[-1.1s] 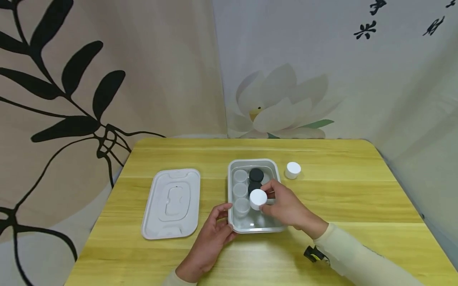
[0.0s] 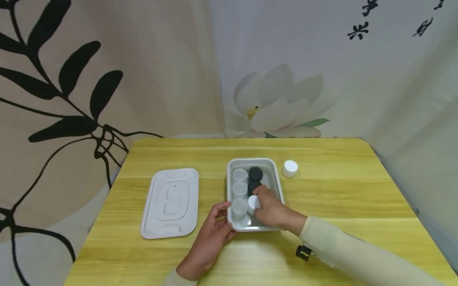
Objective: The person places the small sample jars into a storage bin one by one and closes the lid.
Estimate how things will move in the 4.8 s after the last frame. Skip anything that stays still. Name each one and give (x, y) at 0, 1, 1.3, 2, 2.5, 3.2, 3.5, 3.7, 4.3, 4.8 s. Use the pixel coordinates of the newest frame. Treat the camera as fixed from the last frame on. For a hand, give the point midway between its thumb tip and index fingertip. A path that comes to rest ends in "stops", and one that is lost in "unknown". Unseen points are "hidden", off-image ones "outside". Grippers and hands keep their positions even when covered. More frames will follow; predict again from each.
small white jar: (290, 168) (290, 168) (290, 168) (290, 168) (290, 168) (289, 168) (291, 167) (291, 166) (285, 168) (272, 188)
right hand: (252, 202) (254, 186) (261, 176) (292, 159) (292, 161) (286, 165) (289, 164) (289, 162) (283, 165) (269, 186)

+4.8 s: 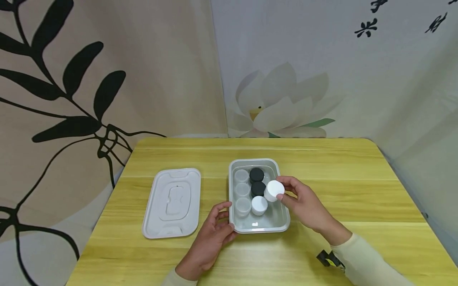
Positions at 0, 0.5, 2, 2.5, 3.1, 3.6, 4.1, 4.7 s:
small white jar: (274, 191) (268, 208) (261, 220) stops
left hand: (229, 213) (229, 213) (229, 214) (230, 216) (230, 215) (230, 216) (218, 213) (170, 215)
right hand: (271, 188) (264, 205) (258, 219) (258, 222) (260, 219) (262, 208) (254, 195) (209, 207)

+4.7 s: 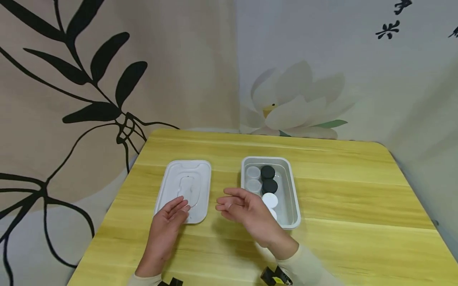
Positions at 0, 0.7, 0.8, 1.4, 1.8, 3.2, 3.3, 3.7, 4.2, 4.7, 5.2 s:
white plastic bin lid: (185, 191) (185, 191) (185, 191) (183, 189) (180, 190) (269, 140) (275, 139) (281, 148) (279, 165) (272, 186) (271, 190)
left hand: (181, 203) (145, 206) (146, 206) (151, 209) (150, 209) (228, 158) (232, 155) (237, 151) (237, 166) (236, 187) (238, 193)
right hand: (221, 197) (208, 209) (208, 210) (205, 209) (201, 209) (297, 143) (305, 141) (315, 148) (308, 169) (295, 187) (289, 196)

